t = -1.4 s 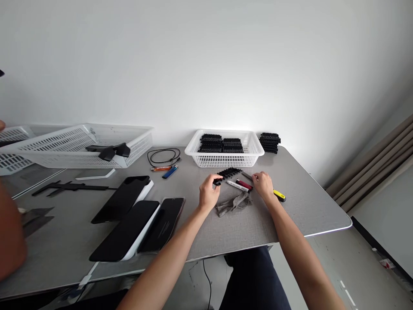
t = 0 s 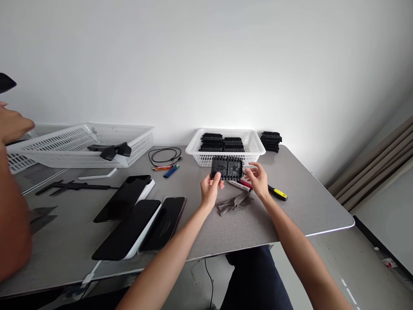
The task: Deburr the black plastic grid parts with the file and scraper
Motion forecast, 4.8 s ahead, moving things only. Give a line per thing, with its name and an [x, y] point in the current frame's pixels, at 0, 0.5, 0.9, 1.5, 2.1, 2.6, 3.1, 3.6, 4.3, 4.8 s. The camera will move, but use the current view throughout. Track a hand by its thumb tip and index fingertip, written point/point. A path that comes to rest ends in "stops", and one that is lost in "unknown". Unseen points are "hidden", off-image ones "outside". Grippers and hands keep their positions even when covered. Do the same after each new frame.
black plastic grid part: [227, 169] [226, 178] [224, 175] [215, 173] [217, 174] [215, 173] [214, 172] [228, 177] [230, 184] [210, 175]
crumpled grey sandpaper: [234, 204] [234, 204] [234, 204] [234, 204] [234, 204] [229, 204] [234, 194] [244, 189] [246, 184] [233, 192]
left hand: [220, 172]/[219, 179] [210, 171]/[219, 174] [217, 173]/[222, 176] [206, 171]/[213, 172] [208, 170]/[215, 171] [205, 170]/[212, 168] [204, 169]/[210, 167] [219, 172]/[224, 170] [218, 170]/[235, 171] [196, 167]/[208, 163]
right hand: [246, 169]/[248, 166] [236, 182]/[239, 178] [238, 177]/[240, 180] [242, 180]/[242, 182] [240, 184]/[238, 182] [227, 215]/[223, 204] [236, 196]/[230, 198] [239, 174]/[235, 179] [245, 173]/[241, 165] [231, 193]/[224, 192]

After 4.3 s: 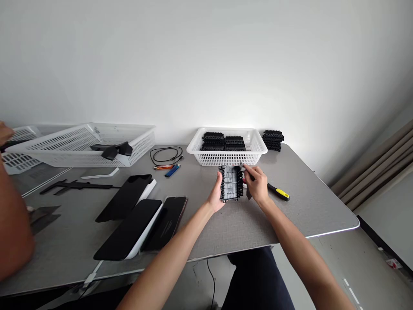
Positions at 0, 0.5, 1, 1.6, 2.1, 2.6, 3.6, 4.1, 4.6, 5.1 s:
black plastic grid part: [232, 183] [211, 175] [228, 182] [226, 180] [230, 184] [216, 176] [222, 178] [220, 177] [229, 183] [218, 176]
crumpled grey sandpaper: [248, 184] [234, 192] [239, 181] [243, 190] [237, 191] [234, 202] [228, 190] [231, 201] [232, 194] [223, 196]
left hand: [220, 170]/[236, 171] [197, 166]/[209, 163] [216, 169]/[230, 169] [214, 170]/[227, 168] [224, 174]/[233, 170] [205, 168]/[218, 163] [216, 170]/[228, 168] [209, 168]/[223, 165] [223, 173]/[233, 168] [206, 167]/[223, 166]
right hand: [247, 172]/[243, 165] [233, 193]/[226, 192] [241, 180]/[233, 167] [246, 175]/[239, 164] [237, 182]/[231, 170] [230, 190]/[223, 190] [230, 188]/[223, 177] [229, 189]/[222, 192] [231, 181]/[224, 172] [225, 196]/[216, 196]

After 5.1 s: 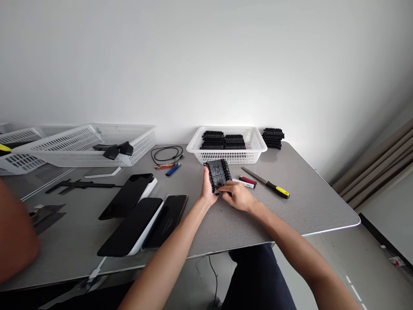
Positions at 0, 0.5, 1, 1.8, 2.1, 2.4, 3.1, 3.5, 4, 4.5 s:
black plastic grid part: [217, 175] [229, 181] [219, 175] [220, 175] [222, 177] [224, 181] [227, 183] [225, 182] [221, 181] [231, 186]
crumpled grey sandpaper: [223, 195] [233, 191] [231, 200] [221, 192] [238, 193] [229, 188] [242, 182] [237, 174] [245, 187] [239, 171]
left hand: [206, 166]/[222, 165] [221, 170]/[233, 166] [207, 165]/[223, 162] [211, 169]/[224, 168] [212, 168]/[228, 169] [221, 169]/[225, 168] [229, 172]/[227, 171] [227, 172]/[225, 171] [221, 170]/[218, 171] [229, 173]/[229, 177]
right hand: [225, 194]/[216, 194] [231, 177]/[224, 170] [228, 190]/[219, 194] [226, 195]/[215, 188] [239, 183]/[228, 175] [232, 185]/[222, 174] [245, 175]/[238, 167] [241, 178]/[233, 172] [246, 174]/[239, 168] [242, 175]/[235, 168]

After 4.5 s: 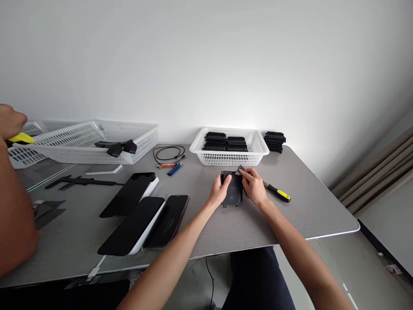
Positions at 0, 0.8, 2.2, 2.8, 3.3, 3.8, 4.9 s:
black plastic grid part: [232, 188] [220, 180] [223, 181] [232, 188] [229, 185] [227, 184] [216, 175]
crumpled grey sandpaper: [241, 173] [236, 192] [231, 187] [236, 178] [227, 192] [241, 193] [233, 193]
left hand: [231, 175]/[231, 178] [214, 168]/[215, 170] [213, 168]/[218, 170] [224, 174]/[227, 180] unknown
right hand: [244, 177]/[237, 169] [237, 193]/[230, 196] [234, 189]/[227, 188] [237, 180]/[232, 176] [230, 189]/[221, 189] [240, 181]/[232, 177] [233, 194]/[226, 194]

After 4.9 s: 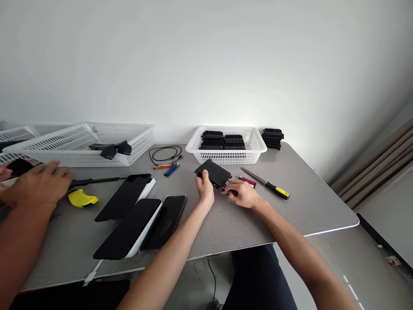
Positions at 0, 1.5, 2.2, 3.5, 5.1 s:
black plastic grid part: [214, 174] [229, 180] [224, 179] [224, 177] [225, 169]
crumpled grey sandpaper: [231, 192] [247, 172] [243, 186] [250, 196] [236, 184]
left hand: [205, 169]/[208, 169] [234, 178]/[230, 171] [228, 175]/[222, 170] [218, 182]/[220, 186] [218, 172]/[230, 170]
right hand: [231, 193]/[224, 193] [247, 168]/[247, 163] [236, 178]/[231, 177] [237, 176]/[235, 176] [233, 182]/[228, 181]

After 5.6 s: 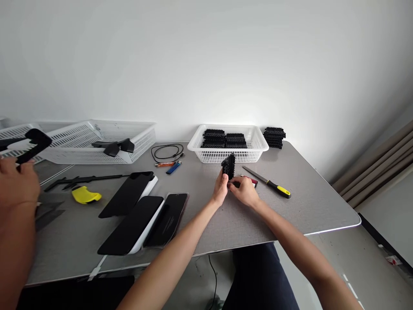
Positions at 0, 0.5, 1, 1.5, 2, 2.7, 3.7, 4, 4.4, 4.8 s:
black plastic grid part: [228, 168] [217, 166] [221, 168] [224, 170] [224, 170] [227, 172] [227, 173] [227, 173] [228, 173] [233, 176]
crumpled grey sandpaper: [235, 184] [235, 194] [238, 203] stops
white marker pen: hidden [239, 180] [241, 181] [245, 173] [250, 167] [245, 176] [246, 181] [245, 181] [244, 182] [248, 176]
left hand: [226, 171]/[230, 167] [206, 167]/[218, 163] [207, 166]/[220, 160] [209, 166]/[223, 163] [210, 166]/[225, 163] [213, 167]/[231, 165] [213, 167]/[230, 167] [214, 167]/[230, 168] [215, 167]/[230, 168] [220, 169]/[236, 170]
right hand: [230, 184]/[227, 188] [230, 194]/[229, 197] [241, 180]/[241, 181] [242, 174]/[243, 175] [254, 167]/[250, 161] [236, 180]/[235, 183] [235, 180]/[234, 179] [235, 179]/[233, 177] [234, 180]/[232, 179] [241, 174]/[238, 167]

